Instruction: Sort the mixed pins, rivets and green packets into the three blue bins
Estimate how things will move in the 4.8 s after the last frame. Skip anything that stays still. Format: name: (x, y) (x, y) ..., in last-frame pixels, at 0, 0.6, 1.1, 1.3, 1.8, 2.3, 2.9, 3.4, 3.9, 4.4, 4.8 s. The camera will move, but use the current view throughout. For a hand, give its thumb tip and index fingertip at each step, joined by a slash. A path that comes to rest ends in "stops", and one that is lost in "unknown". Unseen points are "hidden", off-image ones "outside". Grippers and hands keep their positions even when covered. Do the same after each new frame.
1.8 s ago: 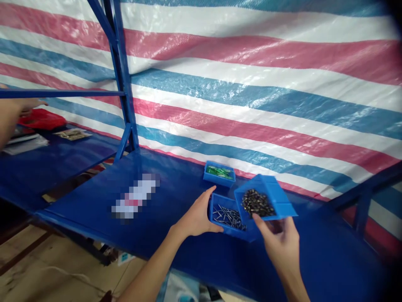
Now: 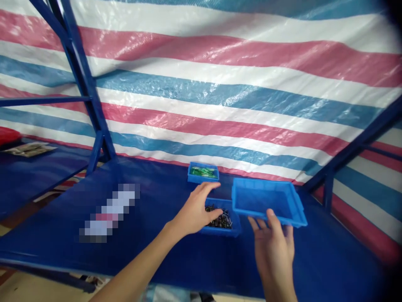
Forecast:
blue plastic bin: (268, 201) (174, 176) (177, 175) (172, 175) stops
blue plastic bin: (222, 219) (213, 217) (227, 212) (228, 217) (231, 225) (228, 205) (226, 211) (236, 222) (220, 207) (211, 195) (203, 198)
heap of metal rivets and pins: (220, 219) (206, 217) (221, 214) (226, 220) (237, 227) (229, 204) (225, 213) (232, 222) (214, 209) (202, 203) (199, 219)
left hand: (222, 211)/(223, 185) (165, 182)/(176, 160) (173, 186)/(183, 164) (177, 212)/(192, 197) (190, 248)/(194, 241) (189, 247)/(193, 241) (187, 246)/(192, 241) (187, 248)/(193, 240) (210, 239)/(202, 187) (208, 232)/(201, 190) (208, 232)/(208, 198)
right hand: (269, 212)/(281, 205) (199, 236)/(206, 198) (216, 225)/(223, 196) (219, 232)/(222, 201) (227, 230)/(224, 196) (221, 219)/(224, 189) (219, 227)/(221, 194) (248, 238)/(246, 203) (224, 211)/(234, 174) (201, 207)/(223, 180) (205, 214)/(207, 180)

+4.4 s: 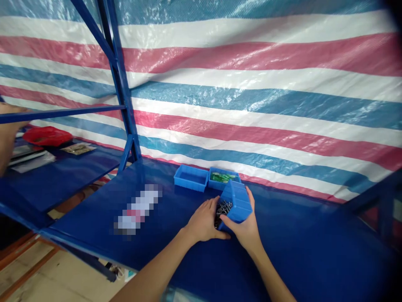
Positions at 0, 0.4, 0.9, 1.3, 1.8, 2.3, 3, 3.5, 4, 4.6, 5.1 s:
blue plastic bin: (235, 204) (226, 205) (278, 199) (277, 200) (261, 193) (261, 189) stops
heap of metal rivets and pins: (223, 211) (220, 227) (229, 223) (230, 221) (230, 221) (228, 223) (224, 218) (221, 217) (229, 218) stops
left hand: (229, 243)/(221, 196) (230, 242)/(229, 206) (234, 248)/(231, 205) (223, 217)/(225, 204) (222, 217)/(223, 202) (236, 222)/(232, 200) (226, 216)/(227, 200) (220, 222)/(220, 200) (227, 233)/(227, 207) (228, 241)/(227, 203) (228, 238)/(230, 206)
right hand: (223, 214)/(246, 189) (226, 222)/(229, 187) (276, 201)/(281, 190) (285, 204)/(300, 207) (272, 195)/(280, 191) (253, 192)/(250, 187) (230, 211)/(224, 199) (223, 210)/(215, 199) (241, 209)/(235, 197) (225, 228)/(226, 203) (230, 218)/(228, 198)

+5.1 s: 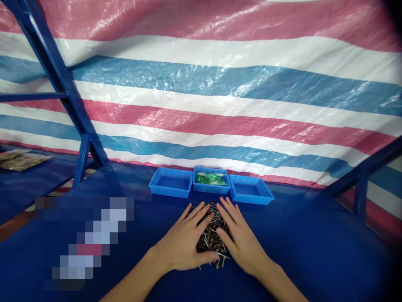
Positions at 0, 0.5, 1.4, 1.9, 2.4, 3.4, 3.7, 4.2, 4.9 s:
blue plastic bin: (211, 180) (211, 179) (214, 185) (219, 185) (212, 170) (211, 182) stops
heap of metal rivets and pins: (214, 237) (216, 249) stops
bunch of green packets: (211, 179) (211, 179) (218, 212) (222, 228) stops
left hand: (217, 259)/(218, 214) (213, 247)/(216, 215) (205, 232)/(207, 207) (212, 244)/(220, 212) (213, 238)/(216, 212) (191, 201)/(192, 189) (192, 197)/(192, 184) (194, 198)/(194, 185) (191, 195)/(194, 184)
right hand: (218, 228)/(216, 203) (216, 169)/(212, 169) (220, 192)/(223, 185) (226, 188)/(226, 176) (220, 162)/(216, 159) (213, 170)/(209, 166) (231, 176)/(231, 170) (233, 195)/(231, 189) (228, 215)/(217, 203)

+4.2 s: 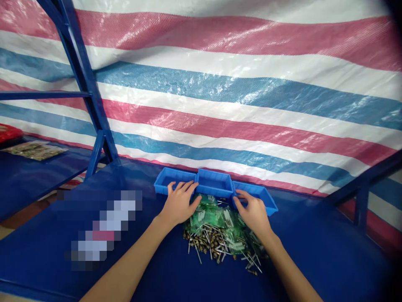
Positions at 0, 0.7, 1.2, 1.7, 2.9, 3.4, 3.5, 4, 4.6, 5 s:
small green packet: hidden hidden (227, 204) (220, 201) (211, 181) hidden hidden hidden hidden hidden
small green packet: hidden hidden hidden hidden (212, 200) (215, 193) (215, 193) (222, 177) (213, 181) (213, 181)
left hand: (199, 195)/(200, 184) (197, 193)/(199, 182) (219, 198)/(220, 198) (216, 201)/(213, 201) (208, 196)/(208, 200) (211, 198)/(211, 204) (211, 200)/(212, 201) (200, 240)/(209, 217) (207, 218)/(209, 212) (207, 198)/(204, 188)
right hand: (236, 196)/(235, 190) (231, 214)/(221, 202) (234, 203)/(234, 203) (229, 205)/(225, 205) (222, 203)/(217, 196) (226, 202)/(221, 198) (227, 202)/(223, 196) (228, 196)/(227, 183) (218, 209)/(213, 207) (217, 206)/(214, 197)

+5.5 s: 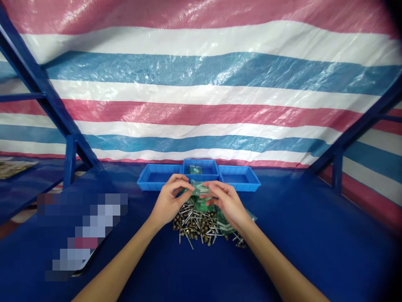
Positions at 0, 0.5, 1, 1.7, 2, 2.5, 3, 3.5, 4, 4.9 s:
small green packet: (200, 189) (272, 150) (200, 170) hidden hidden hidden hidden hidden hidden hidden
small green packet: hidden hidden (200, 195) (199, 197) (200, 198) (204, 192) (200, 191) (200, 170) hidden hidden
small green packet: hidden hidden hidden hidden hidden hidden hidden hidden (193, 198) (222, 161)
left hand: (194, 191)/(194, 191) (192, 200)/(198, 199) (189, 200)/(196, 199) (192, 194)/(199, 195) (192, 191)/(197, 188) (200, 196)/(201, 192) (187, 191)/(195, 183) (188, 210)/(201, 197) (190, 199)/(198, 188) (191, 196)/(194, 194)
right hand: (209, 185)/(203, 186) (243, 180)/(274, 157) (208, 190)/(205, 192) (208, 194)/(203, 192) (211, 187)/(207, 189) (211, 183)/(211, 187) (210, 187)/(207, 184) (211, 183)/(209, 177) (202, 196)/(198, 194) (226, 184)/(231, 166)

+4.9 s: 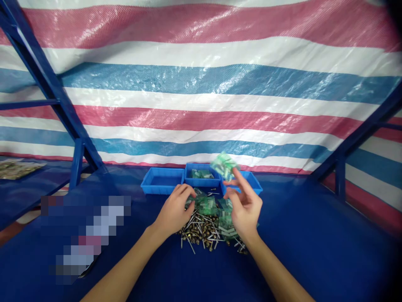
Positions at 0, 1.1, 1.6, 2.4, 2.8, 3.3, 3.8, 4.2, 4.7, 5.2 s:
small green packet: (224, 166) (203, 174) hidden hidden hidden hidden hidden hidden hidden hidden
small green packet: hidden (206, 203) (210, 195) (212, 174) (204, 174) hidden hidden hidden hidden hidden
small green packet: hidden hidden hidden hidden hidden (203, 202) (198, 191) (222, 172) (207, 173) hidden
small green packet: hidden hidden hidden hidden hidden hidden hidden (206, 207) (203, 206) (196, 199)
left hand: (193, 200)/(197, 198) (195, 210)/(200, 207) (202, 201)/(205, 202) (195, 197)/(199, 187) (195, 210)/(205, 208) (196, 203)/(203, 202) (193, 189)/(193, 185) (192, 199)/(196, 197) (191, 210)/(198, 207) (190, 190)/(192, 189)
right hand: (228, 189)/(233, 171) (206, 204)/(205, 194) (218, 185)/(219, 177) (222, 187)/(222, 173) (214, 190)/(215, 175) (210, 196)/(207, 192) (208, 194)/(202, 189) (223, 198)/(225, 182) (208, 193)/(204, 189) (203, 199)/(201, 191)

